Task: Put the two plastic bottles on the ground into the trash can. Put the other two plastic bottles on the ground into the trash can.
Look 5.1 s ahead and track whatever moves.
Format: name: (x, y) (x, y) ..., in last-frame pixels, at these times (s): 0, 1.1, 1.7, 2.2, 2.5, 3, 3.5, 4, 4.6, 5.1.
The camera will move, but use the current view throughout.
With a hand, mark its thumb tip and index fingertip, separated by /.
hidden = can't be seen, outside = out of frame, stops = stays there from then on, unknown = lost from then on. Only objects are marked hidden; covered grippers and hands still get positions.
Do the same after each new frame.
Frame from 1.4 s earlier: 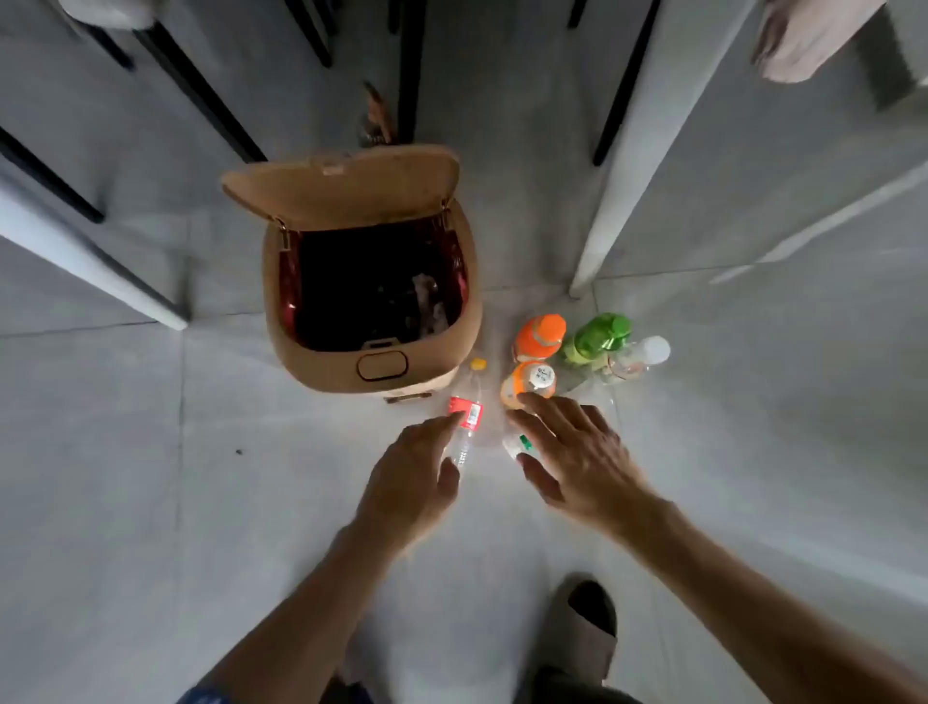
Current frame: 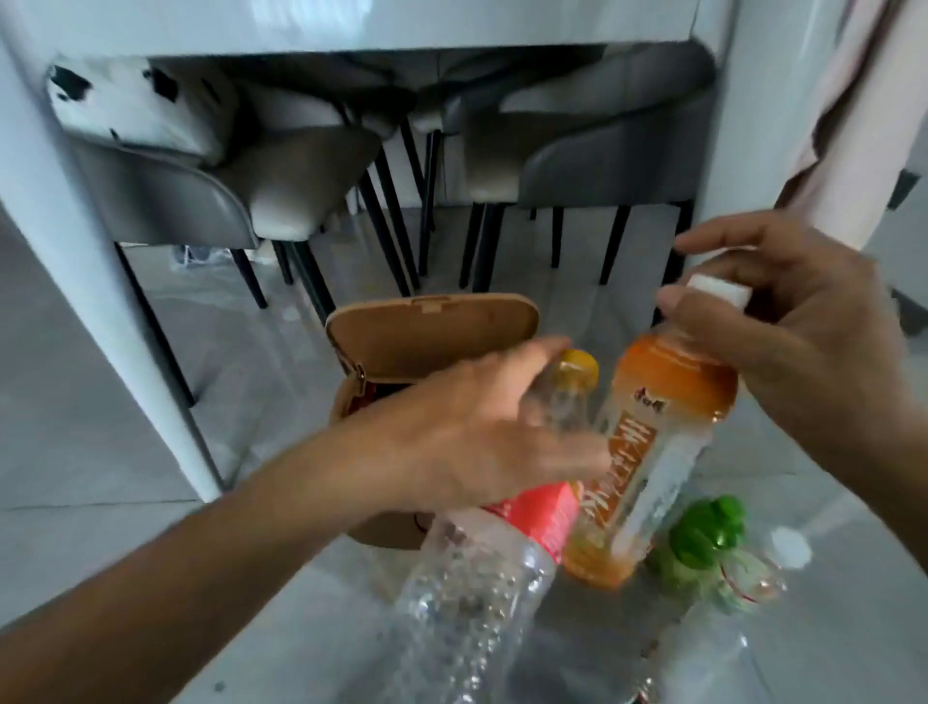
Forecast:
clear bottle with red label and yellow cap: (500, 552) (406, 445) (454, 445) stops
iced tea bottle with amber label and white cap: (648, 443) (472, 409) (480, 408) stops
bright orange bottle with orange cap: (621, 541) (621, 541) (621, 541) (627, 555) (609, 560) (630, 364) (380, 374) (400, 413) (407, 455) (403, 458)
clear bottle with white label and green neck band: (693, 653) (693, 653) (693, 653) (693, 653) (693, 653) (696, 510) (482, 391) (482, 437) (496, 460) (500, 452)
left hand: (623, 461)/(608, 339) (414, 416)/(406, 390) (608, 429)/(618, 403) (637, 558)/(650, 520) (620, 567)/(630, 529) (680, 350)/(660, 295) (406, 343)/(402, 303) (406, 398)/(414, 368) (395, 427)/(400, 429) (488, 439)/(493, 398)
right hand: (662, 288)/(677, 248) (467, 397)/(466, 379) (629, 418)/(621, 413) outside/(645, 685) outside (671, 468)/(683, 423) (476, 351)/(506, 277) (467, 419)/(487, 379) (488, 428)/(495, 424) (475, 397)/(479, 400)

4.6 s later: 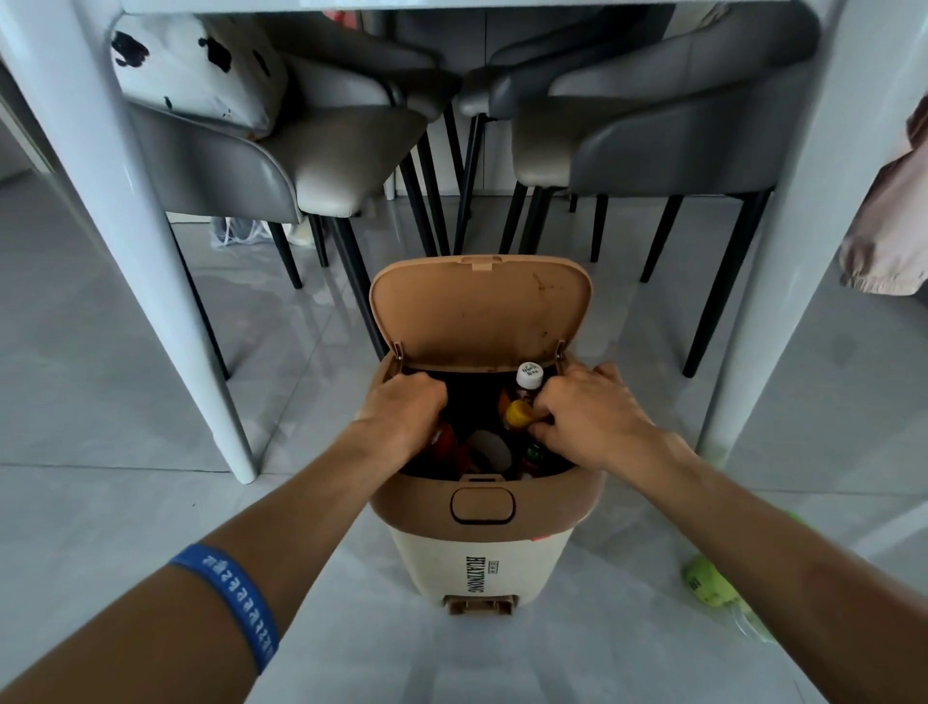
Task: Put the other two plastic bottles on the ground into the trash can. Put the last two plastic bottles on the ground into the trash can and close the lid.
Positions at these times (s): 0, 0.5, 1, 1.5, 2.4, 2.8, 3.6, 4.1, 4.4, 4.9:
clear bottle with red label and yellow cap: (494, 443) (494, 443) (494, 443) (494, 443) (494, 443) (494, 443) (506, 442) (504, 451) (504, 458) (502, 470)
green plastic bottle: (712, 581) (712, 581) (712, 581) (739, 553) (423, 394) (426, 456) (427, 474) (427, 474) (427, 474) hidden
clear bottle with pale label and wide white cap: (751, 620) (751, 620) (751, 620) (751, 620) (542, 341) (468, 375) (466, 399) (463, 435) stops
left hand: (430, 412)/(434, 415) (530, 431)/(536, 389) (787, 520)/(797, 481) (761, 557)/(748, 531) (430, 358)/(440, 331) (422, 452)/(443, 447) (479, 406)/(489, 379) (444, 439)/(476, 412) (433, 417)/(452, 403) (464, 333)/(437, 249)
right hand: (528, 420)/(536, 417) (519, 385)/(522, 389) (815, 523)/(806, 496) (773, 574)/(786, 536) (576, 290)/(625, 252) (464, 353)/(492, 320) (495, 456)/(496, 433) (481, 456)/(499, 477) (481, 461)/(502, 462) (510, 318)/(547, 246)

